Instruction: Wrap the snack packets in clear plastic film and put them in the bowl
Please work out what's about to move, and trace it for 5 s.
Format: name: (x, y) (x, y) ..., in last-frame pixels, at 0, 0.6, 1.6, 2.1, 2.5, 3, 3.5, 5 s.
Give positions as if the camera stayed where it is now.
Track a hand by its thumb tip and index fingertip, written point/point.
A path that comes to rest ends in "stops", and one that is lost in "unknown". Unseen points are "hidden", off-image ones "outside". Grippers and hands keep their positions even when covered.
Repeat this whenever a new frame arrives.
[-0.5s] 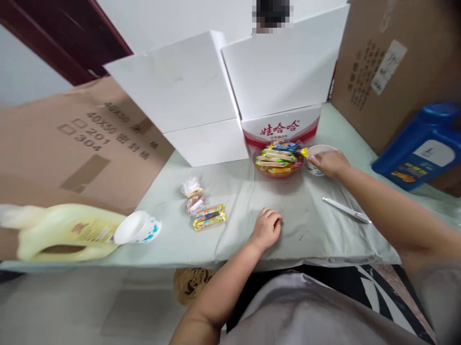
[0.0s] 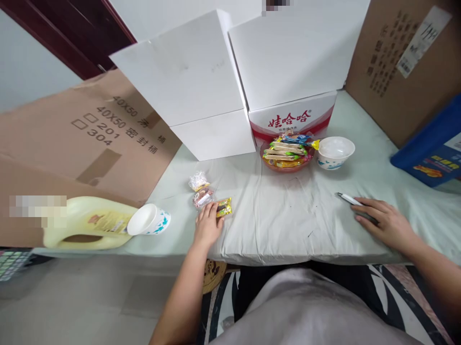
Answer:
bundle of yellow snack packets: (220, 209) (291, 218) (293, 217) (291, 210) (296, 209) (293, 211) (291, 212) (252, 197)
clear plastic film sheet: (220, 209) (294, 217) (296, 218) (282, 208) (295, 209) (294, 212) (292, 216) (281, 220)
left hand: (221, 216)/(218, 203) (289, 206)/(288, 201) (284, 220)/(285, 216) (260, 207)/(260, 210) (246, 209)/(245, 209) (274, 212)/(278, 210) (270, 226)/(275, 229) (251, 203)/(251, 188)
right hand: (355, 214)/(348, 209) (359, 210)/(350, 208) (328, 219)/(321, 213) (306, 214)/(304, 216) (345, 202)/(342, 201) (309, 219)/(305, 205) (312, 230)/(307, 223) (302, 225)/(302, 204)

